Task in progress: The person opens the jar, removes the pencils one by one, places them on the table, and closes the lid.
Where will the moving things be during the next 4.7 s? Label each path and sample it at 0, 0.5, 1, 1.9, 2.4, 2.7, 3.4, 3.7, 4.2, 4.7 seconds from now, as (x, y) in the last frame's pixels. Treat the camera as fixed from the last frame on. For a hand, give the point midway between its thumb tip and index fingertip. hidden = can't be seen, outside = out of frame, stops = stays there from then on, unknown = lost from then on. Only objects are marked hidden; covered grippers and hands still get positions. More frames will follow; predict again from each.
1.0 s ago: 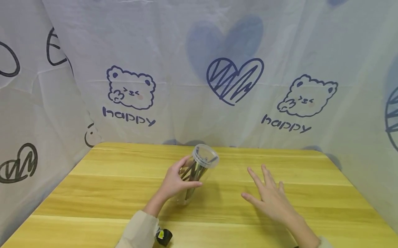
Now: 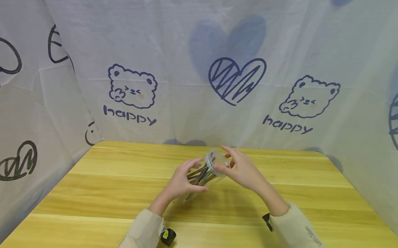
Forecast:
right hand: (215, 154) (208, 160) (207, 163) (206, 167) (205, 161) (206, 163) (207, 169) (208, 163) (209, 165) (211, 171)

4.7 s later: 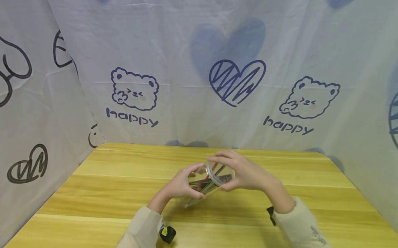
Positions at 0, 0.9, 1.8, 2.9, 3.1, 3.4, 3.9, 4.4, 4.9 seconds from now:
clear plastic pencil jar: (200, 185) (201, 185) (201, 185) (196, 183) (193, 183) (190, 182) (185, 181) (183, 181) (182, 181)
clear round jar lid: (219, 170) (219, 170) (219, 171) (221, 164) (226, 163) (229, 165) (232, 168) (235, 170) (233, 171)
left hand: (206, 177) (206, 177) (205, 177) (198, 173) (195, 173) (191, 173) (187, 172) (183, 172) (182, 172)
right hand: (212, 171) (210, 166) (209, 170) (211, 159) (215, 159) (219, 160) (225, 160) (230, 160) (234, 165)

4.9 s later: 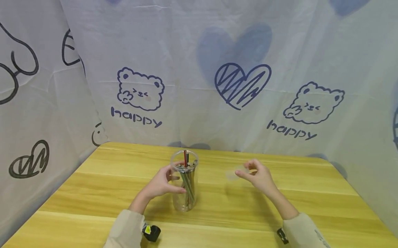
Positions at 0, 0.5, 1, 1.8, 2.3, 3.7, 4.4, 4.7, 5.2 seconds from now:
left hand: (185, 173) (183, 168) (182, 167) (179, 154) stops
right hand: (237, 167) (238, 173) (236, 177) (237, 179) (236, 180) (233, 161) (218, 156) (211, 154) (199, 155)

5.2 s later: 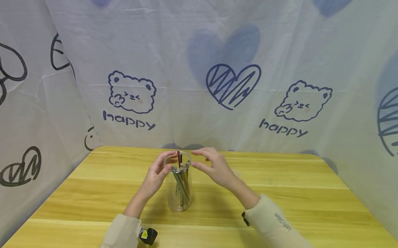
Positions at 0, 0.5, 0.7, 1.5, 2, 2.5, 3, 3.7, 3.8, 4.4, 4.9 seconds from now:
dark blue striped pencil: hidden hidden (184, 184) (185, 174) (186, 170) (187, 161) (195, 150) (204, 139) (207, 138) (216, 138) (213, 159)
right hand: (191, 157) (185, 162) (185, 162) (188, 153) (192, 143) (198, 141) (202, 134) (210, 131) (212, 131) (219, 130) (215, 146)

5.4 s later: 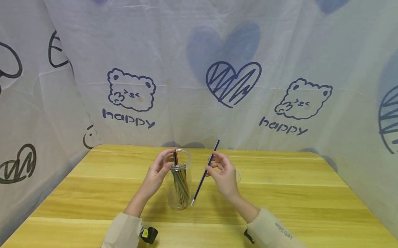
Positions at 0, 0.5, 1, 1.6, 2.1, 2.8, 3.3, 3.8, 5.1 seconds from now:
dark blue striped pencil: (205, 173) (198, 192) (196, 204) (195, 212) stops
right hand: (207, 158) (199, 173) (197, 182) (194, 190) (193, 192) (194, 192) (196, 187) (194, 174) (182, 156)

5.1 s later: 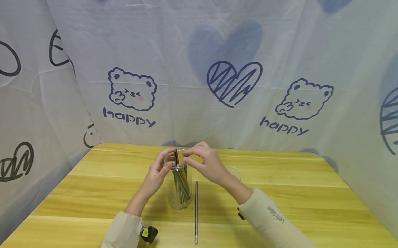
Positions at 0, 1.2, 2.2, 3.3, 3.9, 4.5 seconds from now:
black striped pencil: hidden (185, 176) (184, 166) (191, 149) (203, 136) (213, 132)
right hand: (183, 156) (184, 156) (192, 146) (193, 136) (202, 133) (212, 127)

